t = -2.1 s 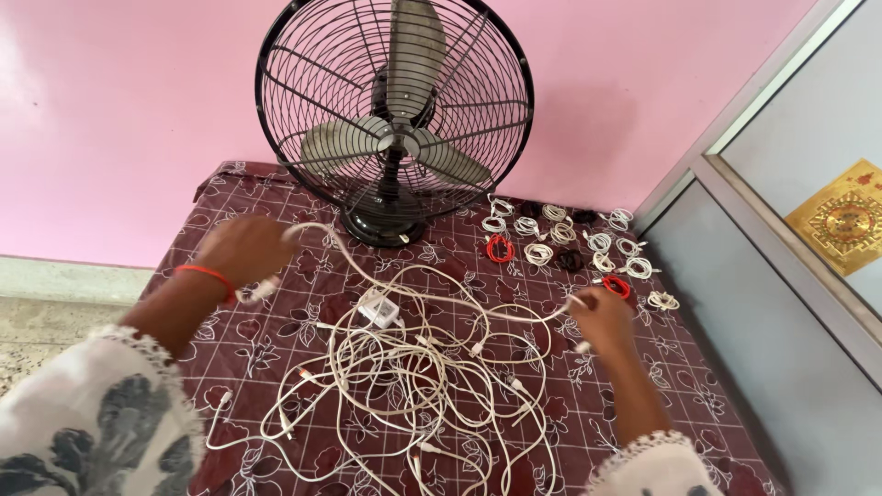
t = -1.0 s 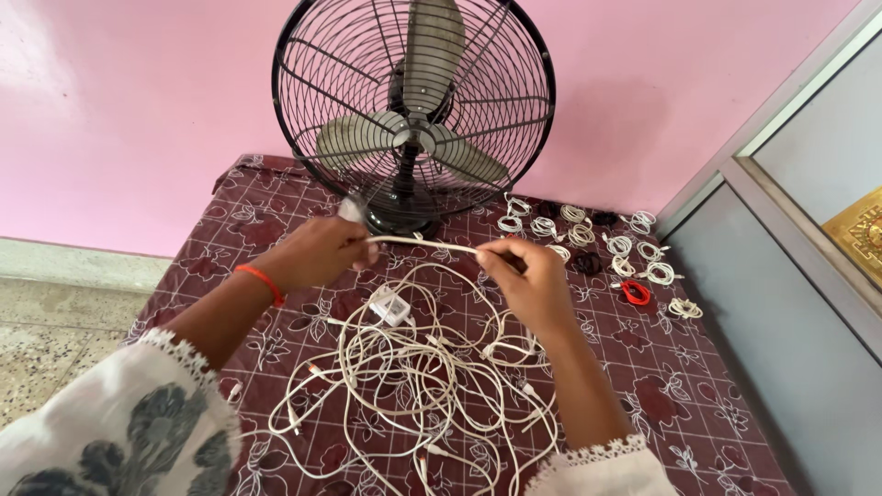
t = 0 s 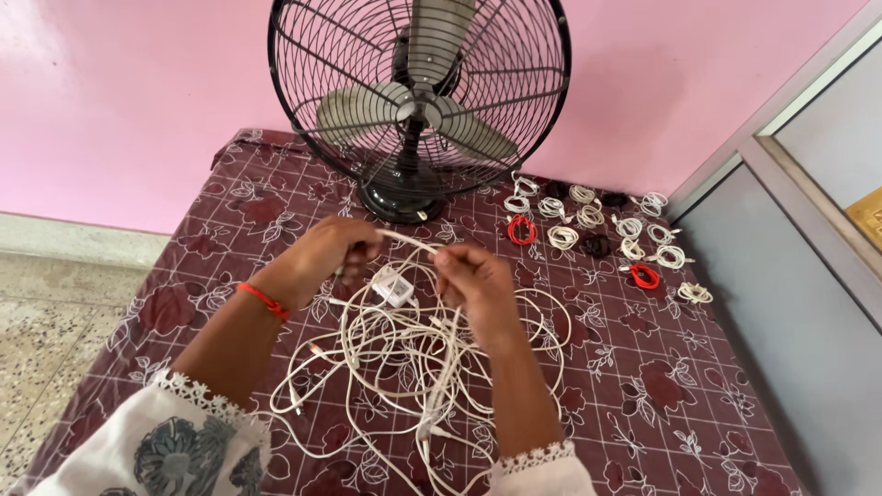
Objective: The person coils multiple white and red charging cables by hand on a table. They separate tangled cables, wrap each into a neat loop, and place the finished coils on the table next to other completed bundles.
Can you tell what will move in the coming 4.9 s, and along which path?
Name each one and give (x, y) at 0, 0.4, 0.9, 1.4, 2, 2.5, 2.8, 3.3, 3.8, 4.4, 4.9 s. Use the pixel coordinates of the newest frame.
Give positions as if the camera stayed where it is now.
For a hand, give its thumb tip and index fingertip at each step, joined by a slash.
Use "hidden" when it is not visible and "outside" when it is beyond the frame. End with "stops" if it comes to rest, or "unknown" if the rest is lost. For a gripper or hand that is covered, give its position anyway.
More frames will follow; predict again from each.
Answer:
white charging cable: (411, 241) (410, 283) (401, 267) (377, 271) (418, 275) (416, 254) (416, 260) (415, 253) (387, 255) (404, 280) (412, 282)
left hand: (378, 232)/(363, 255) (407, 259)/(399, 287) (384, 224)/(404, 211) (375, 233)/(383, 203) (409, 246)/(391, 297) (406, 227)/(415, 283) (414, 233)/(417, 300) (416, 239)/(442, 245) (398, 217)/(411, 217) (400, 281)/(398, 280) (408, 276)/(409, 282)
right hand: (439, 257)/(430, 267) (421, 262)/(414, 264) (400, 293)/(394, 304) (398, 310)/(402, 321) (401, 279)/(410, 273) (428, 255)/(425, 246) (429, 258)/(424, 250) (431, 260)/(418, 255) (396, 287)/(389, 294) (383, 301)/(392, 296) (416, 287)/(418, 290)

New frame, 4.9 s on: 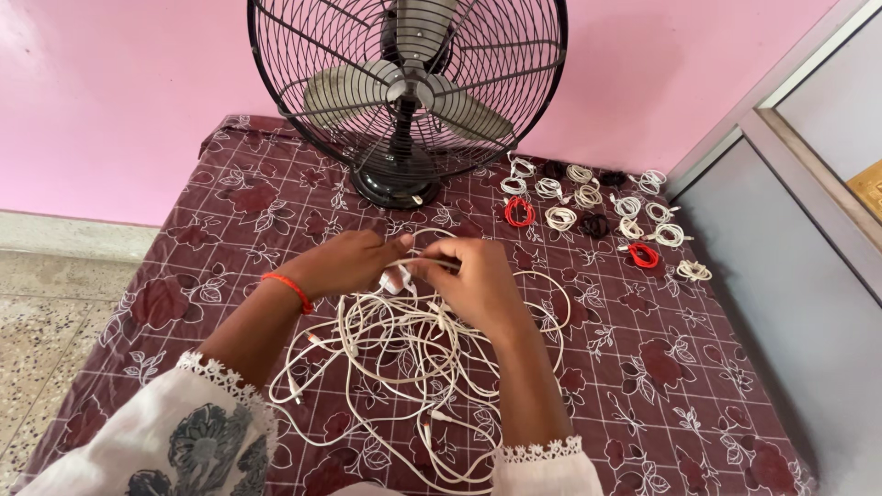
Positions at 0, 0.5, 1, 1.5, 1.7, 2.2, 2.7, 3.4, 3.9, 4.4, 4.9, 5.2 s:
white charging cable: (411, 262) (414, 229) (433, 257) (418, 239) (409, 236) (403, 232) (384, 233) (416, 261) (409, 257) (426, 261) (430, 269) (423, 275)
left hand: (406, 256)/(408, 262) (418, 201)/(421, 264) (430, 218)/(426, 270) (434, 208)/(414, 245) (418, 214)/(450, 212) (426, 196)/(448, 226) (402, 203)/(410, 218) (422, 230)/(427, 295) (411, 223)/(415, 274) (398, 241)/(403, 255) (418, 261)/(406, 270) (420, 264)/(415, 271)
right hand: (415, 268)/(418, 270) (433, 225)/(428, 216) (441, 228)/(425, 229) (442, 236)/(425, 255) (431, 248)/(412, 257) (413, 258)/(399, 264) (389, 284)/(392, 285) (431, 255)/(431, 248) (427, 251)/(413, 253) (452, 242)/(441, 250) (449, 247)/(442, 254) (440, 253)/(429, 261)

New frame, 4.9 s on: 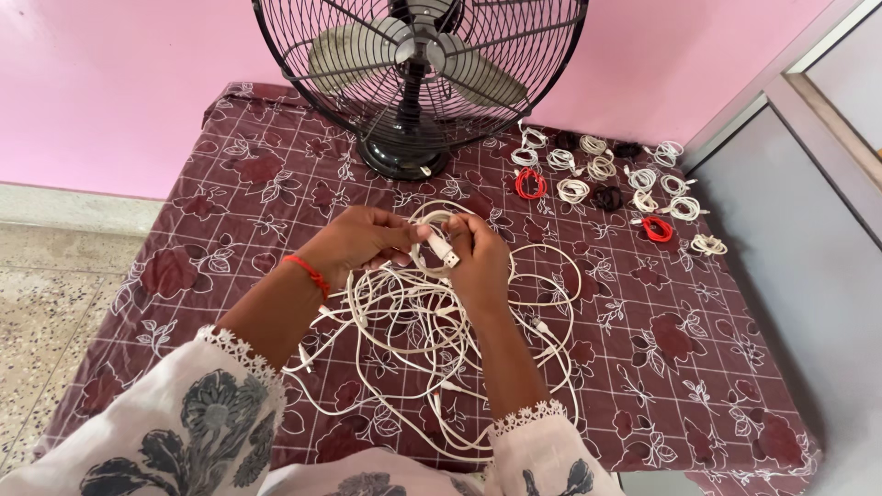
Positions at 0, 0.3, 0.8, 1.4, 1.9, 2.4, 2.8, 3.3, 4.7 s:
white charging cable: (434, 242) (427, 249) (405, 252) (410, 247) (411, 249) (405, 253) (403, 264) (400, 259) (400, 258)
left hand: (422, 234)/(410, 243) (424, 237)/(419, 244) (396, 236)/(395, 243) (402, 241)/(396, 244) (394, 250)/(386, 225) (389, 254)/(407, 250) (379, 233)/(366, 256) (375, 238)/(370, 262) (405, 268)/(401, 249)
right hand: (453, 219)/(447, 228) (444, 225)/(433, 234) (418, 234)/(408, 238) (403, 269)/(415, 237) (397, 266)/(407, 260) (416, 240)/(403, 258) (408, 249)/(397, 269) (413, 248)/(420, 258) (406, 249)/(407, 260)

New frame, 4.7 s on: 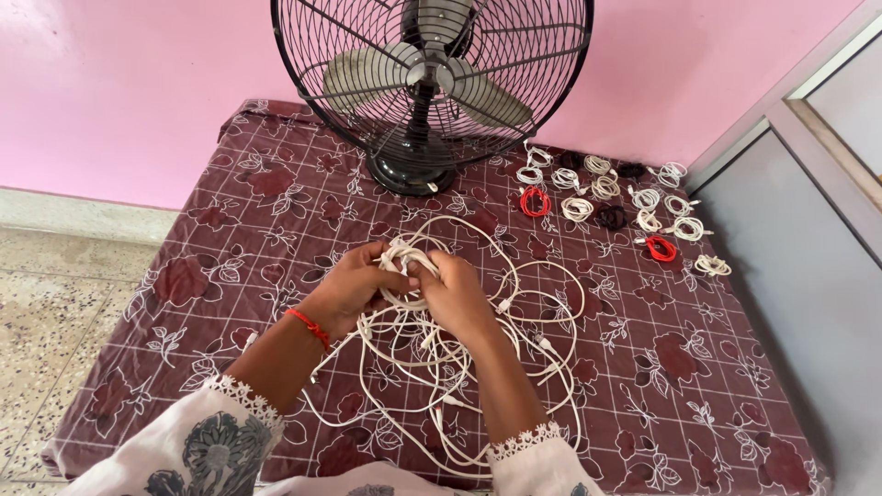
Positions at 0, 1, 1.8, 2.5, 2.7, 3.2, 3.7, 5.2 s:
white charging cable: (405, 271) (401, 268) (402, 287) (421, 255) (419, 248) (413, 260) (423, 264) (427, 256)
left hand: (410, 282)/(407, 262) (403, 286)/(408, 281) (388, 285)/(371, 292) (429, 239)/(436, 254) (422, 240)/(433, 236) (413, 268)/(420, 270) (413, 263)/(432, 277) (418, 226)/(448, 249)
right hand: (412, 263)/(412, 274) (406, 274)/(398, 278) (400, 285)/(400, 288) (425, 274)/(408, 279) (400, 286)/(388, 287) (427, 275)/(431, 271) (456, 242)/(451, 236) (438, 271)/(436, 275)

